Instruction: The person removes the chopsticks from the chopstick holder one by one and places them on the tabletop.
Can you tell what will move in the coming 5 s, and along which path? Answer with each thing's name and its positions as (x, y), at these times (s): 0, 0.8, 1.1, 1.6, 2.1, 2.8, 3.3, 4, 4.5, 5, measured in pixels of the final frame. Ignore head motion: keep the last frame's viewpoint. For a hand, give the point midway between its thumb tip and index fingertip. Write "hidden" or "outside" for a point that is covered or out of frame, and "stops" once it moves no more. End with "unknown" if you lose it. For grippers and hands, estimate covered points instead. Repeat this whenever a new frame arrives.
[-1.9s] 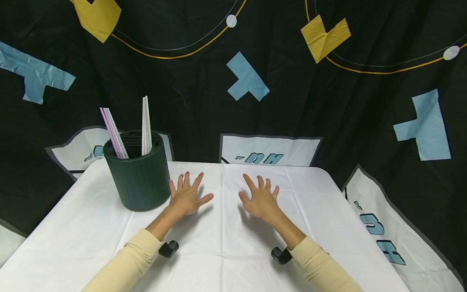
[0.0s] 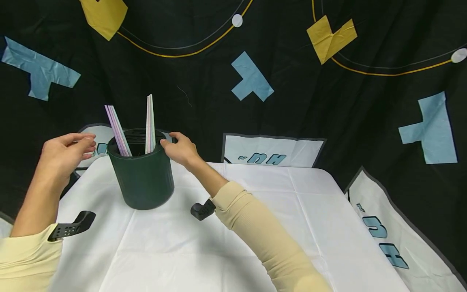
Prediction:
dark green chopstick holder: (142, 169) (143, 168) (156, 169) (200, 176) (217, 179) stops
pale green straw: hidden hidden hidden hidden (237, 140) (238, 140) (238, 139) (256, 116) (295, 136) (309, 185)
right hand: (168, 137) (165, 140) (178, 141) (223, 150) (242, 154) (244, 154) (239, 151) (257, 117) (298, 130) (308, 177)

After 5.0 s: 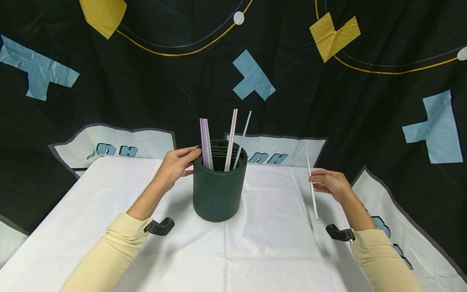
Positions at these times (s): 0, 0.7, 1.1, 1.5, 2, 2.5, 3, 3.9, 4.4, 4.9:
pale green straw: (312, 185) (313, 210) stops
light blue straw: (243, 140) (243, 140) (243, 140) (243, 140) (243, 140) (241, 140) (244, 135) (300, 140) (305, 184) (303, 206)
right hand: (311, 177) (312, 201) (312, 199) (300, 178) (261, 152) (242, 148) (244, 143) (303, 131) (303, 174) (301, 194)

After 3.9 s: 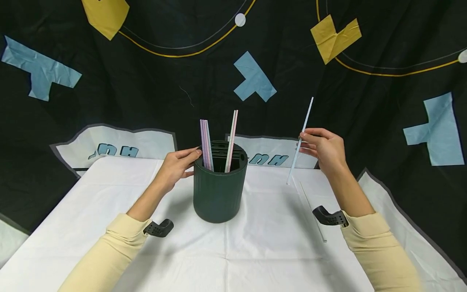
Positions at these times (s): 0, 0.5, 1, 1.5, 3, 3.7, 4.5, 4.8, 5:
light blue straw: (301, 141) (305, 186) (304, 208) (305, 210) hidden hidden (305, 210) stops
pink straw: (232, 141) (232, 141) (232, 141) (232, 141) (232, 141) (236, 138) (280, 129) (291, 157) (294, 174)
right hand: (304, 132) (304, 175) (302, 196) (303, 200) (238, 145) (237, 142) (285, 119) (294, 147) (296, 165)

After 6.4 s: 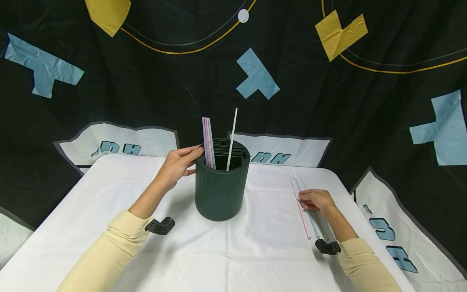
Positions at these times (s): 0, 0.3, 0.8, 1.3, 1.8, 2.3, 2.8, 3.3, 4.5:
pale green straw: (232, 139) (232, 139) (232, 139) (232, 139) (230, 139) (239, 134) (271, 122) (289, 157) (292, 210)
right hand: (301, 196) (300, 185) (270, 149) (237, 141) (231, 146) (239, 137) (275, 114) (291, 147) (292, 195)

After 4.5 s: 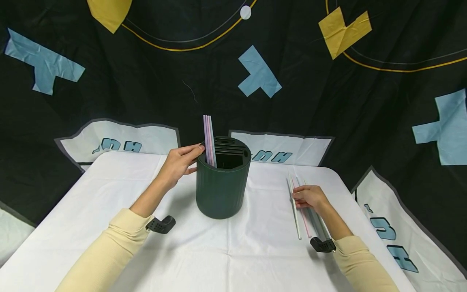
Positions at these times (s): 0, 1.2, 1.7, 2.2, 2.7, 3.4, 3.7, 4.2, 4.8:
light blue straw: (213, 141) (213, 141) (213, 141) (215, 141) (236, 133) (272, 135) (282, 156) (288, 182) (288, 206)
right hand: (293, 193) (244, 143) (217, 142) (215, 144) (239, 128) (281, 117) (286, 139) (289, 170) (286, 189)

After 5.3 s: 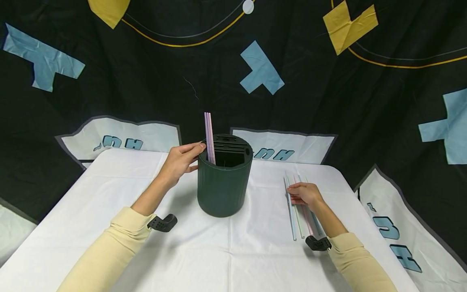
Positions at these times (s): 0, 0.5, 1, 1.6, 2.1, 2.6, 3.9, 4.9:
pink straw: (212, 139) (212, 139) (212, 139) (212, 139) (212, 138) (221, 136) (293, 143) (280, 203)
right hand: (289, 189) (290, 181) (272, 143) (225, 140) (213, 143) (223, 138) (305, 129) (280, 185)

